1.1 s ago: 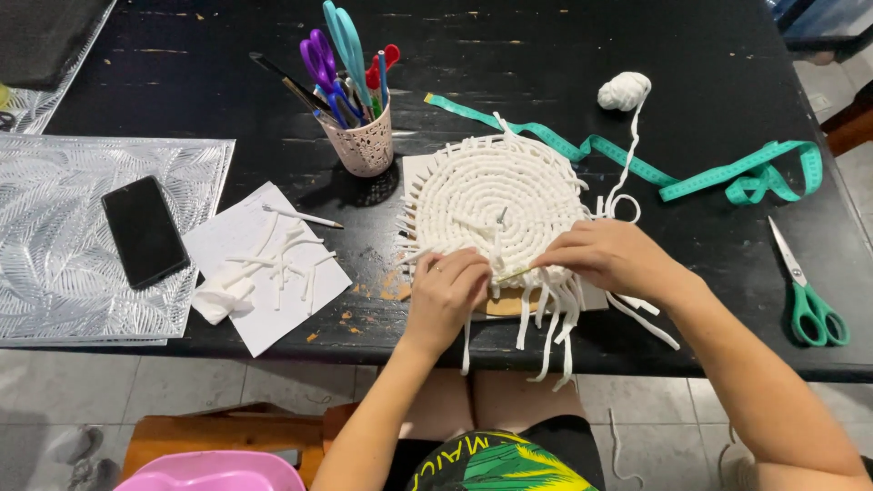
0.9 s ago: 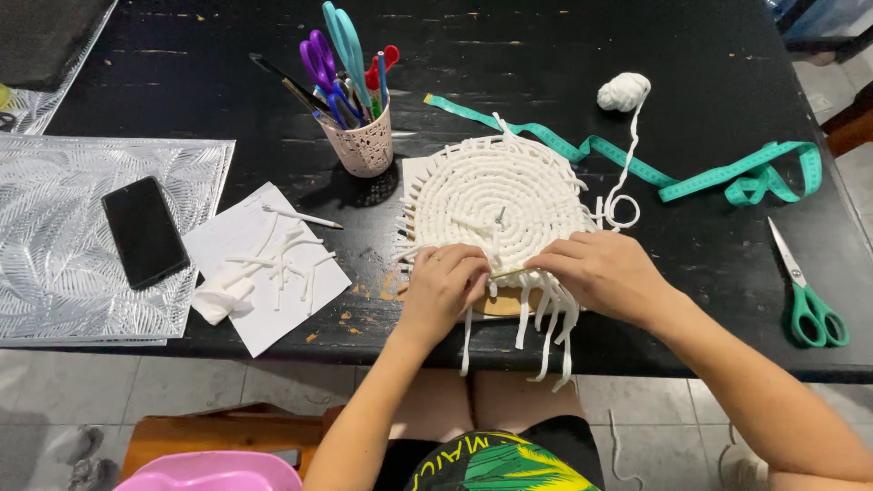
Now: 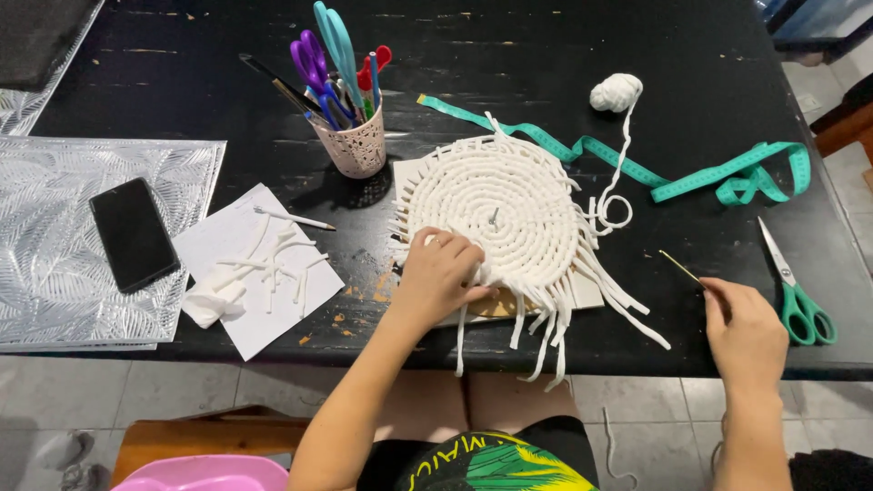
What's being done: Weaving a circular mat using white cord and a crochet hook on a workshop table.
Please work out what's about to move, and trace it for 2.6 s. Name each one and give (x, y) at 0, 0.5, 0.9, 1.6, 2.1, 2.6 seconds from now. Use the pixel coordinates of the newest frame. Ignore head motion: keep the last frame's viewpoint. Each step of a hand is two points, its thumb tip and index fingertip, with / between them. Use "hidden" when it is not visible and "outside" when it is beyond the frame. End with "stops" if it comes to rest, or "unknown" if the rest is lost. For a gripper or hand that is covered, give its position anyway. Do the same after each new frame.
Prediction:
short white cord piece: hidden hidden hidden hidden (284, 242) (297, 262)
left hand: (494, 293)/(473, 266) (482, 297)/(481, 270) (476, 294)/(471, 258) (265, 233)/(260, 231) (281, 233)/(273, 239) (311, 233)/(315, 216)
right hand: (712, 295)/(704, 282) (517, 304)/(521, 276) (502, 281)/(500, 263) stops

